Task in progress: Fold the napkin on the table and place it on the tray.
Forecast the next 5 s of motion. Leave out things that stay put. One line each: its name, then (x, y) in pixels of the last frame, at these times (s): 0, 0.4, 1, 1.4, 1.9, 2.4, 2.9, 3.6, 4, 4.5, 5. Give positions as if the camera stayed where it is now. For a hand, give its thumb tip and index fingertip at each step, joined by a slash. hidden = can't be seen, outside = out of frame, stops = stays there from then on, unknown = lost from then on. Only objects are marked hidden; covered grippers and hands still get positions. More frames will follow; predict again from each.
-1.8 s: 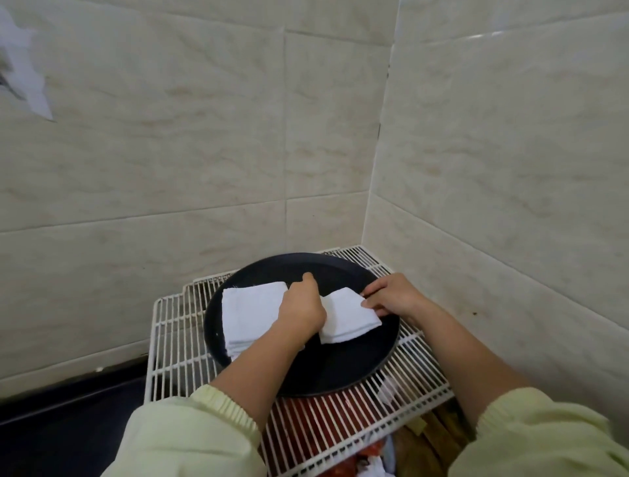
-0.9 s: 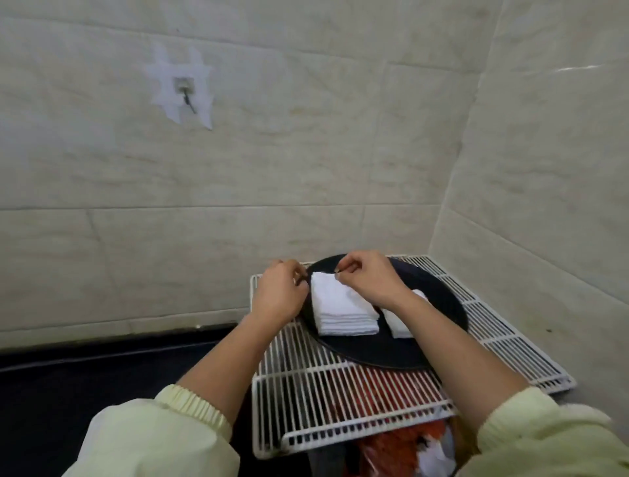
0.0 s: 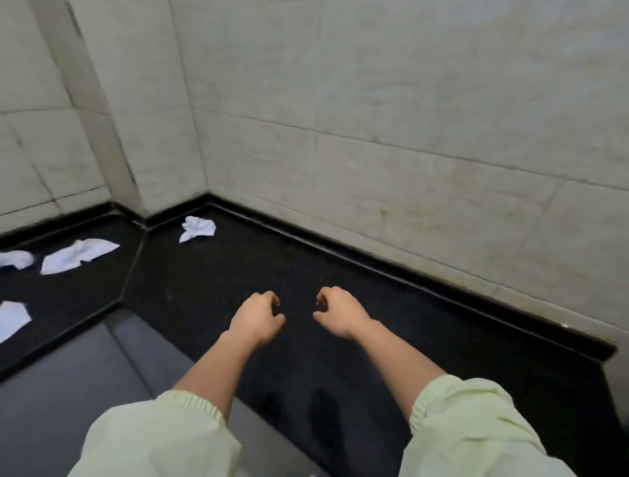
white cloth napkin: (198, 228) (198, 228) (198, 228) (198, 228) (186, 232) (191, 223) (211, 240) (214, 275) (219, 287) (226, 290) (228, 292)
left hand: (281, 312)/(277, 301) (190, 274)/(187, 267) (170, 242)/(168, 238) (171, 239)/(167, 234) (174, 236)/(175, 237) (171, 200)/(173, 205) (192, 201)/(193, 207) (183, 259)/(180, 263) (189, 268)/(189, 273) (204, 260)/(198, 268) (205, 262)/(200, 263)
right hand: (312, 312)/(317, 302) (215, 275)/(222, 265) (187, 244)/(194, 238) (184, 228)/(186, 218) (185, 223)/(187, 224) (198, 208)/(197, 204) (218, 215)/(224, 220) (230, 284)/(230, 283) (233, 284)/(237, 290) (253, 278)/(250, 282) (256, 278)/(262, 281)

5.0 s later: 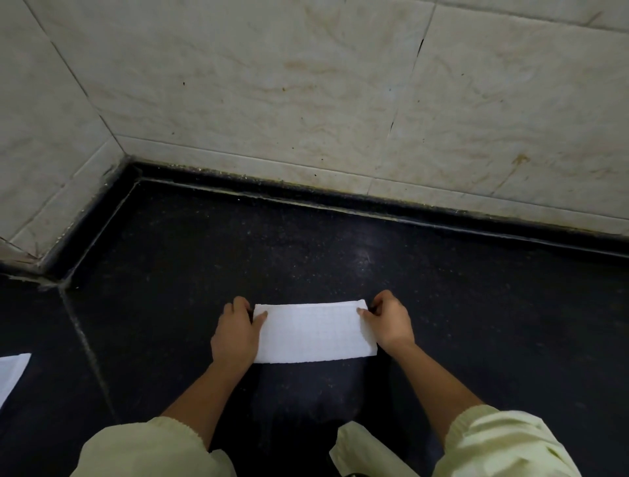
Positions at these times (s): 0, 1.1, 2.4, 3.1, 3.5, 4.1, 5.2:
white cloth napkin: (314, 332) (314, 333) (299, 334) (283, 320) (279, 321) (280, 334) (337, 358)
left hand: (262, 309)/(250, 310) (272, 358)/(263, 339) (265, 354)/(254, 324) (251, 341)/(250, 322) (251, 332)/(250, 323) (244, 324)/(240, 322) (321, 360)/(329, 335)
right hand: (362, 306)/(373, 306) (365, 341)/(372, 353) (334, 323)/(343, 323) (264, 343)/(265, 335) (258, 348)/(261, 340) (321, 327)/(318, 330) (359, 353)/(355, 348)

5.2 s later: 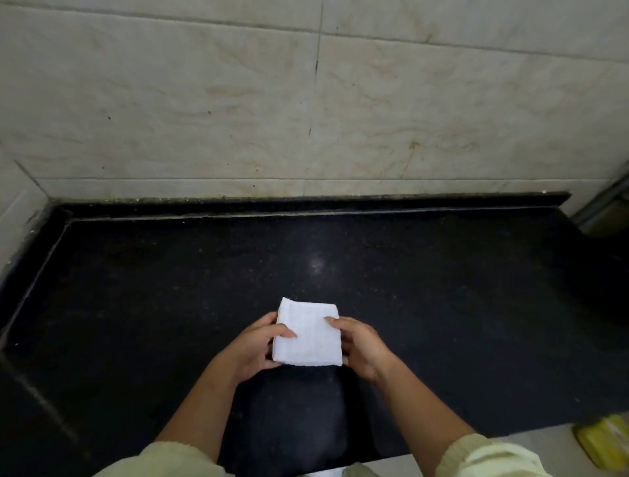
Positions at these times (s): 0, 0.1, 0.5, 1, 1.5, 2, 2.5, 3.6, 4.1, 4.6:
white cloth napkin: (309, 333) (327, 331) (467, 327) outside outside outside outside outside outside outside
left hand: (294, 338)/(297, 316) (313, 335)/(316, 313) (449, 325)/(444, 307) outside outside outside outside outside outside outside
right hand: (326, 324)/(322, 322) (346, 326)/(340, 318) (491, 328)/(475, 313) outside outside outside outside outside outside outside

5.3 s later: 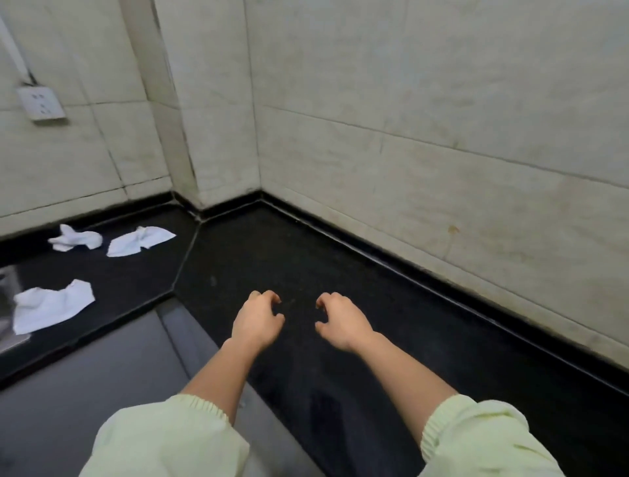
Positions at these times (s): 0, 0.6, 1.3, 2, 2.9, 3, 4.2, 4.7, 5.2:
white cloth napkin: (139, 240) (139, 240) (135, 232) (143, 237) (202, 214) (210, 212) (222, 262) (229, 266) (231, 269)
left hand: (278, 313)/(277, 299) (175, 257)/(173, 251) (124, 241)/(120, 236) (125, 240)/(126, 240) (181, 195)/(190, 195) (190, 194)/(196, 195) (196, 257)/(193, 261) (209, 246)/(207, 249) (212, 246)/(209, 250)
right hand: (314, 321)/(318, 302) (205, 253)/(205, 242) (145, 238)/(148, 236) (133, 245)/(135, 248) (220, 186)/(220, 184) (231, 187)/(231, 186) (242, 264)/(247, 263) (257, 256)/(256, 258) (260, 258)/(260, 261)

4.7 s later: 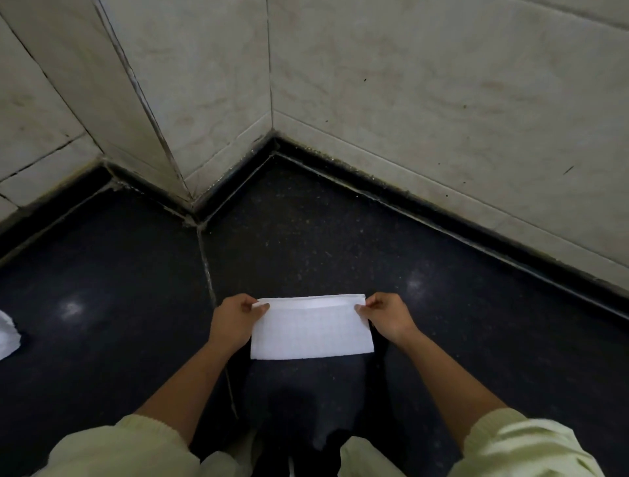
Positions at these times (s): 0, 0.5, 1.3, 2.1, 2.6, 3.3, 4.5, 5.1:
white cloth napkin: (312, 328) (312, 325) (311, 325) (309, 327) (302, 327) (279, 319) (282, 329) (287, 334)
left hand: (266, 303)/(261, 306) (266, 296)/(261, 301) (294, 342)/(277, 334) (260, 345)/(252, 329) (258, 339)/(253, 326) (258, 338)/(253, 326) (266, 330)/(251, 329) (269, 344)/(274, 335)
right hand: (359, 306)/(364, 314) (359, 303)/(363, 310) (354, 333)/(363, 343) (357, 333)/(365, 334) (348, 309)/(348, 311) (265, 327)/(267, 326) (316, 325)/(314, 326) (308, 339)/(302, 330)

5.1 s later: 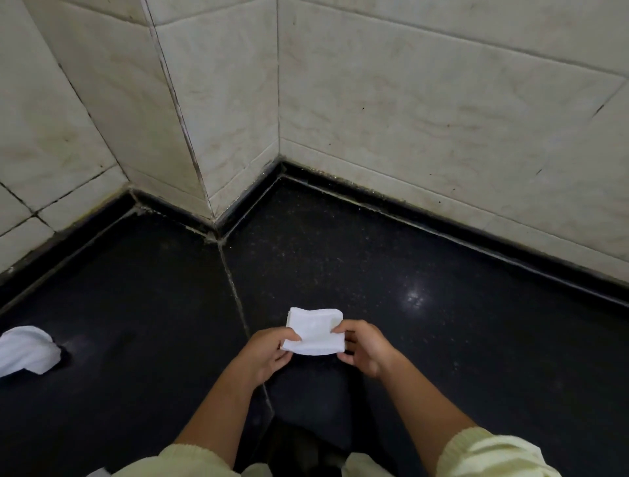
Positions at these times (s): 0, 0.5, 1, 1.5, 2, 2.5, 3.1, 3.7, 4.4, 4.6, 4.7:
white cloth napkin: (314, 331) (440, 381) outside hidden hidden hidden hidden hidden hidden hidden hidden
left hand: (299, 341)/(302, 334) (389, 359)/(395, 345) outside outside unknown
right hand: (334, 334)/(327, 328) (429, 385)/(427, 360) outside outside unknown

